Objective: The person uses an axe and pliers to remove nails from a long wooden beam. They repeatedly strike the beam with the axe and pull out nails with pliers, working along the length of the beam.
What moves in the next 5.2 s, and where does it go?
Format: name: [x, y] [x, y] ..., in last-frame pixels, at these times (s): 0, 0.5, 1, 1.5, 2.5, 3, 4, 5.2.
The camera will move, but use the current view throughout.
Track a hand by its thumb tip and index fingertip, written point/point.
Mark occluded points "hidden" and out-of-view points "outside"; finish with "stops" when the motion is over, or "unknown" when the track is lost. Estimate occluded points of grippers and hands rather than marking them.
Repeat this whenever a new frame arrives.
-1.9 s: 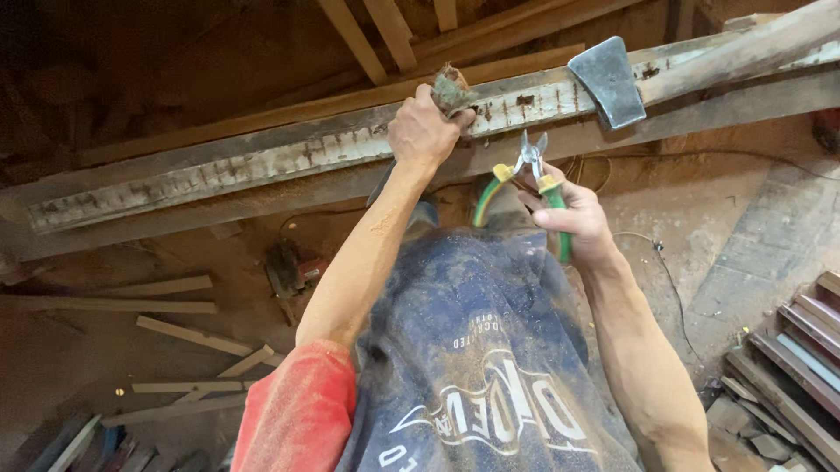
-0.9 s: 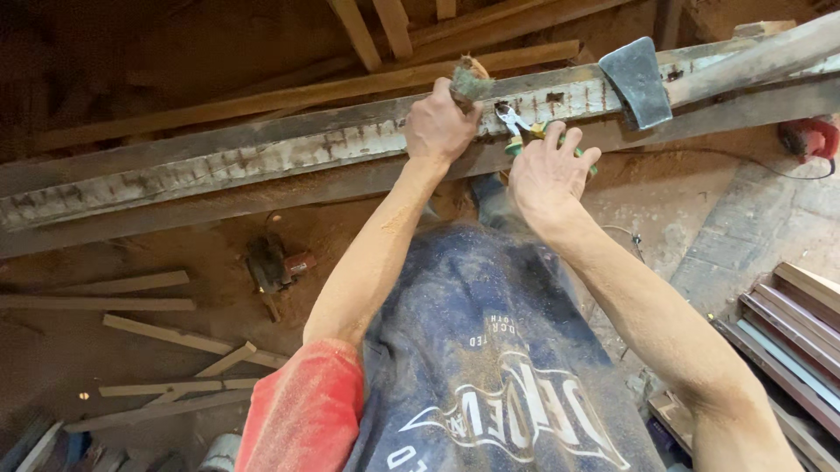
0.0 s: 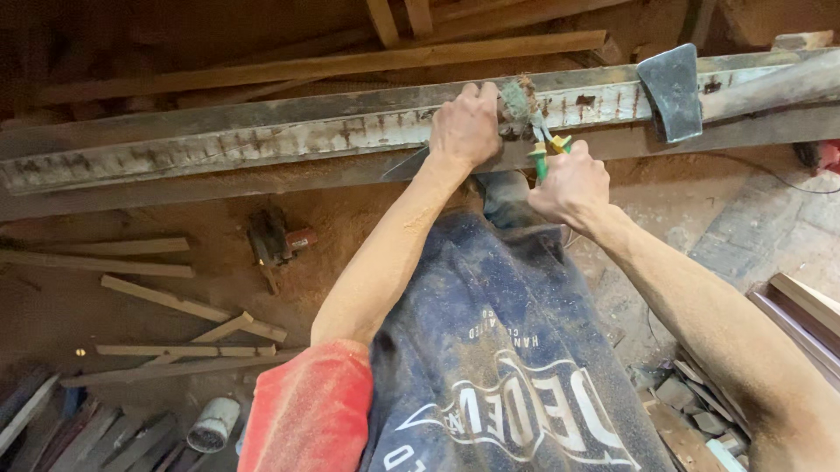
green and yellow pliers: [547, 144] [576, 127] [599, 107] [558, 105] [527, 114] [551, 112] [545, 124] [472, 139]
chisel with frayed wooden handle: [470, 128] [455, 127] [442, 93] [429, 87] [429, 97] [432, 92] [431, 88] [392, 165]
left hand: [484, 116]/[485, 97] [476, 114]/[476, 94] [487, 81]/[462, 54] [477, 129]/[462, 63] [443, 115]/[455, 70] [449, 117]/[462, 68] [468, 127]/[461, 65] [411, 147]/[376, 101]
right hand: [538, 185]/[551, 174] [540, 166]/[536, 153] [566, 178]/[575, 141] [553, 162]/[574, 143] [576, 168]/[594, 156] [597, 116]/[617, 123] [541, 148]/[525, 132] [510, 134]/[506, 90]

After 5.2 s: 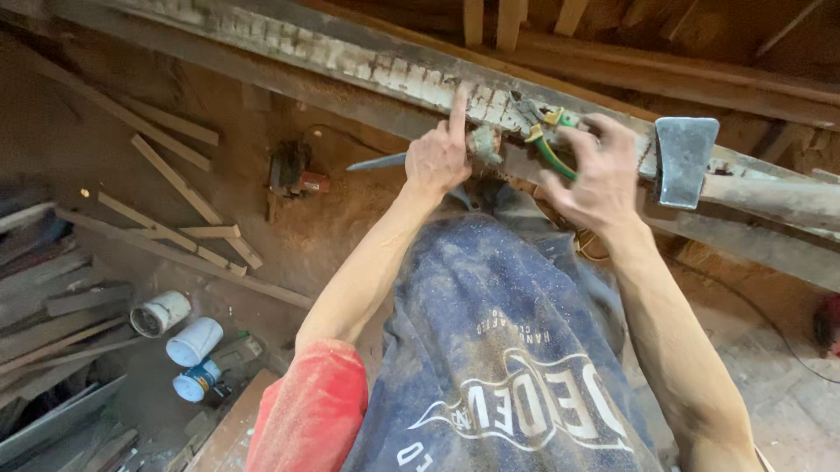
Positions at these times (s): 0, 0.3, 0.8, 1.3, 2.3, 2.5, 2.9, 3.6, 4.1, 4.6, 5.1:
green and yellow pliers: [543, 130] [497, 182] stops
wooden-handled axe: [742, 187] [721, 193] [644, 251] [629, 231] [714, 219] [656, 183] [631, 191] [616, 212] [635, 147] [578, 141] [580, 157]
chisel with frayed wooden handle: [440, 153] [473, 177] [513, 146] [534, 130] [552, 93] [548, 95] [548, 109] [532, 126] [448, 53] [436, 91] [431, 54]
left hand: [462, 147]/[455, 92] [518, 177]/[504, 172] [551, 160]/[549, 139] [574, 147]/[559, 121] [594, 97]/[573, 82] [596, 98]/[577, 84] [593, 103]/[573, 94] [578, 134]/[570, 125] [477, 44]/[455, 24] [459, 86]/[447, 56] [467, 63]/[443, 46]
right hand: [554, 177]/[570, 137] [709, 211]/[729, 165] [629, 236]/[640, 220] [623, 221]/[658, 192] [630, 171]/[663, 158] [632, 193]/[663, 179] [606, 184]/[636, 172] [599, 203]/[618, 181] [583, 164]/[620, 152] [556, 162]/[563, 129] [541, 167]/[558, 134]

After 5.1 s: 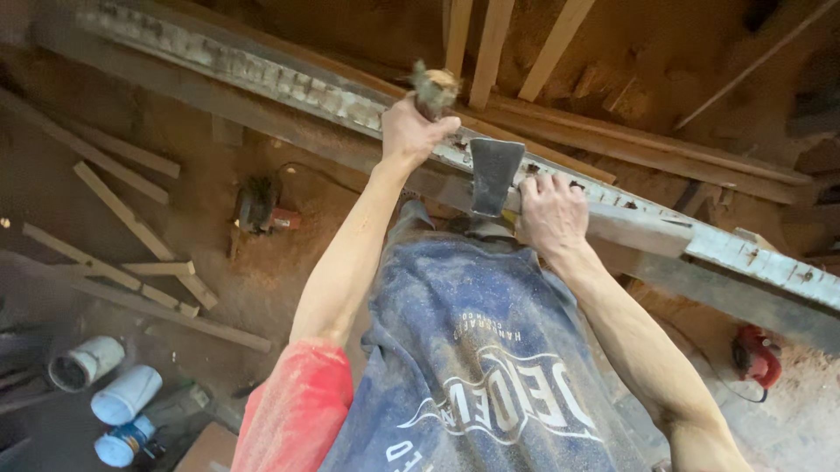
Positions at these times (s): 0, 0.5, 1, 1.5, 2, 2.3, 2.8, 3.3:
wooden-handled axe: [558, 207] [548, 199] [602, 183] [569, 106] [495, 106] [534, 123] [497, 141] [606, 197]
chisel with frayed wooden handle: [425, 111] [386, 127] [390, 121] [423, 110] [419, 115] [415, 117] [392, 141] [401, 120]
left hand: [457, 122]/[436, 106] [408, 97]/[411, 106] [415, 82]/[416, 103] [442, 83]/[438, 81] [436, 90]/[433, 89] [431, 91]/[434, 90] [375, 105]/[378, 125] [434, 117]/[430, 122]
right hand: [517, 213]/[532, 186] [528, 224]/[551, 203] [560, 166]/[549, 140] [470, 137]/[470, 80] [443, 116]/[440, 77] [392, 94]/[405, 66] [452, 157]/[460, 113] [589, 221]/[589, 190]

